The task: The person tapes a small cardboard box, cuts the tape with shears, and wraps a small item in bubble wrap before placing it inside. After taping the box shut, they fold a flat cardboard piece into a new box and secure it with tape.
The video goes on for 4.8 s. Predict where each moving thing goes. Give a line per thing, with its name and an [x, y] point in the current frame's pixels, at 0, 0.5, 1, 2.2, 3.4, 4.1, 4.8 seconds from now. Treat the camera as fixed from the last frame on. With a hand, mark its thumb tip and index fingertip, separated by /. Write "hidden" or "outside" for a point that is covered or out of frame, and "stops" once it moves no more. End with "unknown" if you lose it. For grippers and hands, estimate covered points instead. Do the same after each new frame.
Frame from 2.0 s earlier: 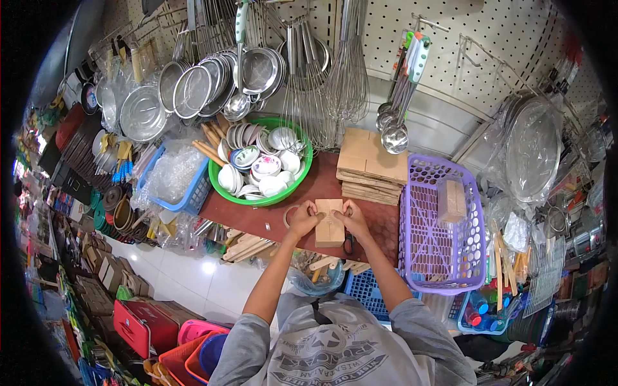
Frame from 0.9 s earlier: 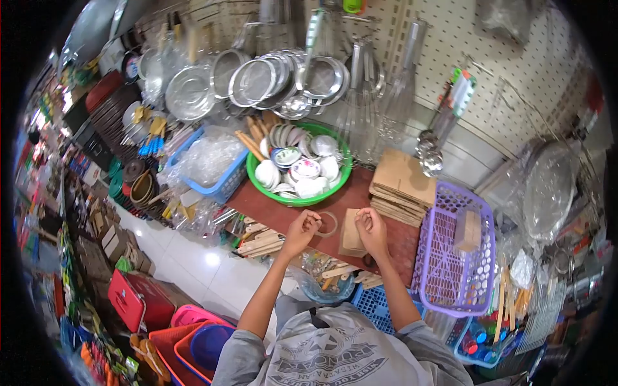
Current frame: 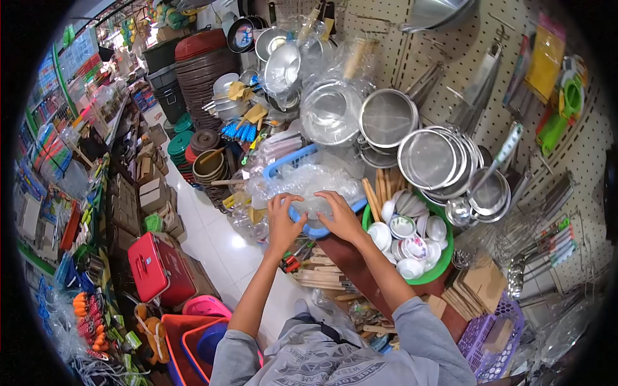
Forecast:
bubble wrap sheet: [311, 188] [308, 191] [309, 186] [302, 193] [325, 233] [360, 244] [430, 299]
left hand: [305, 214]/[300, 201] [283, 184]/[283, 178] [283, 160]/[279, 164] [265, 169]/[268, 164] [290, 216]/[301, 225] [329, 252]/[336, 239] [415, 313]/[417, 309]
right hand: [321, 216]/[318, 194] [305, 183]/[301, 172] [316, 162]/[313, 150] [323, 197]/[319, 184] [341, 208]/[333, 205] [385, 278]/[382, 255] [453, 334]/[456, 317]

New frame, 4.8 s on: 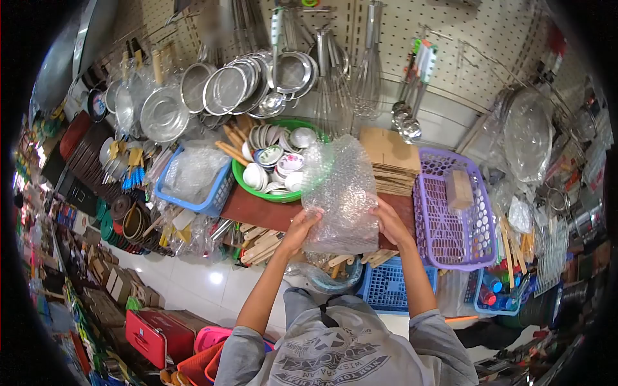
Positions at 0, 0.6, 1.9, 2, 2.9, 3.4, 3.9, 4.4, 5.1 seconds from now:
small cardboard box: [348, 232] [348, 232] [354, 214] [355, 214] [404, 190] [364, 229] [365, 219] [355, 226] [354, 224]
bubble wrap sheet: [340, 197] [343, 205] [348, 200] [350, 200] [351, 200] [359, 190] [357, 194] stops
left hand: [318, 214]/[322, 210] [338, 215]/[329, 205] [345, 229]/[336, 209] [345, 229]/[338, 211] [341, 207]/[340, 204] [344, 195]/[343, 187] [328, 234]/[330, 219] [326, 240]/[325, 227] [327, 240]/[326, 227]
right hand: [371, 209]/[363, 193] [360, 214]/[367, 207] [356, 215]/[365, 198] [358, 214]/[367, 199] [399, 194]/[412, 169] [364, 235]/[350, 211] [365, 224]/[354, 204] [356, 231]/[342, 212] [354, 227]/[340, 213]

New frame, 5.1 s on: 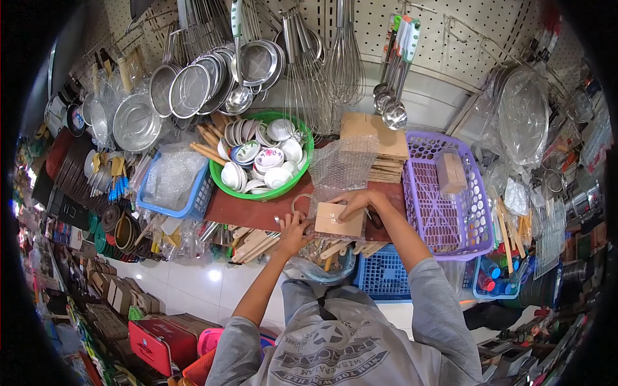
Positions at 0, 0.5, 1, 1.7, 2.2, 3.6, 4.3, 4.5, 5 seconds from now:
left hand: [314, 236]/[311, 222] [315, 237]/[312, 223] [319, 247]/[312, 209] [320, 238]/[328, 213] [320, 240]/[327, 214] [322, 243]/[328, 211] [326, 235]/[319, 199] [312, 218]/[305, 201] [323, 241]/[331, 224]
right hand: [340, 222]/[325, 207] [341, 222]/[326, 205] [339, 222]/[327, 205] [340, 219]/[334, 209] [366, 212]/[370, 206] [354, 221]/[355, 200] [353, 239]/[344, 210] stops

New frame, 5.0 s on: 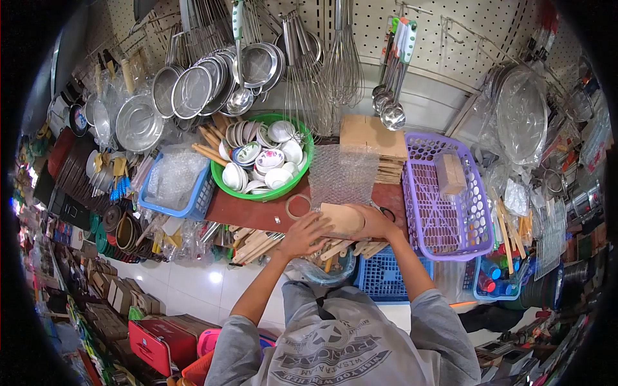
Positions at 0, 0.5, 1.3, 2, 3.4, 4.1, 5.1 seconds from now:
bubble wrap sheet: [343, 191] [344, 196] [344, 193] [345, 194] [344, 208] stops
left hand: [323, 241]/[331, 224] [331, 247]/[338, 218] [333, 240]/[338, 208] [331, 238]/[338, 207] [338, 209]/[334, 201] [336, 203]/[322, 194] [322, 220]/[318, 212]
right hand: [352, 238]/[345, 206] [355, 236]/[349, 208] [355, 216]/[350, 201] [367, 180]/[365, 177] [369, 201]/[368, 196] [361, 213]/[361, 208] [358, 212]/[362, 210]

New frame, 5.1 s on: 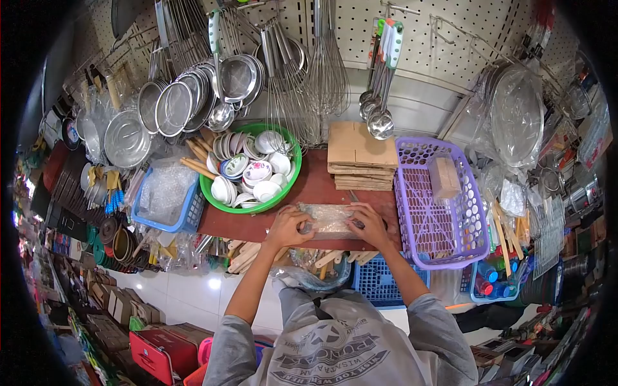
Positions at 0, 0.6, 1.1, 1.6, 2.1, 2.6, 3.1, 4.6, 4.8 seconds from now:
small cardboard box: [330, 221] [335, 221] [337, 221] [340, 221] [337, 229] [359, 234] [382, 233] [430, 174] [429, 172]
bubble wrap sheet: [329, 220] [334, 220] [336, 220] [339, 220] [335, 229] [356, 228] [383, 224] [429, 174] [428, 172]
left hand: [311, 233]/[308, 224] [326, 240]/[336, 207] [327, 239]/[335, 210] [324, 237]/[336, 214] [321, 233]/[334, 208] [316, 237]/[339, 209] [377, 237]/[384, 218] [435, 171]/[426, 175] [433, 178]/[424, 178]
right hand: [348, 223]/[352, 220] [349, 225]/[350, 219] [346, 239]/[343, 222] [346, 239]/[345, 220] [346, 241]/[351, 218] [381, 251]/[372, 242] [404, 252]/[391, 244] [434, 182]/[428, 186] [435, 182]/[427, 185]

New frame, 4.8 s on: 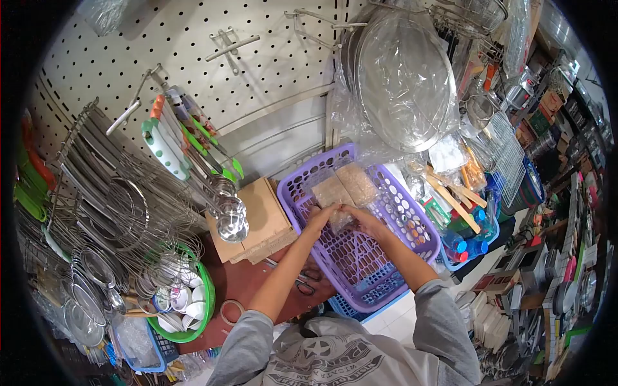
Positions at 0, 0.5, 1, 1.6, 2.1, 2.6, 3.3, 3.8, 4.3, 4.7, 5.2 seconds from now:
flat cardboard piece: [250, 220] [250, 220] [250, 220] [250, 220] [250, 220] [250, 220] [246, 225] [245, 232] [249, 259] [256, 287] [259, 299]
left hand: [339, 204]/[332, 203] [340, 214]/[323, 198] [334, 211]/[318, 193] [337, 213]/[319, 195] [340, 220]/[323, 195] [254, 268]/[248, 263] [227, 273]/[222, 263] [221, 280]/[218, 275] [212, 306]/[202, 299] [224, 321]/[205, 303] [236, 338]/[211, 319]
right hand: [343, 208]/[338, 210] [342, 201]/[342, 210] [344, 203]/[353, 220] [343, 203]/[349, 217] [345, 213]/[355, 230] [291, 250]/[287, 237] [266, 249]/[256, 241] [270, 255]/[258, 246] [271, 274]/[262, 269] [274, 303]/[264, 296] [265, 313]/[272, 290]

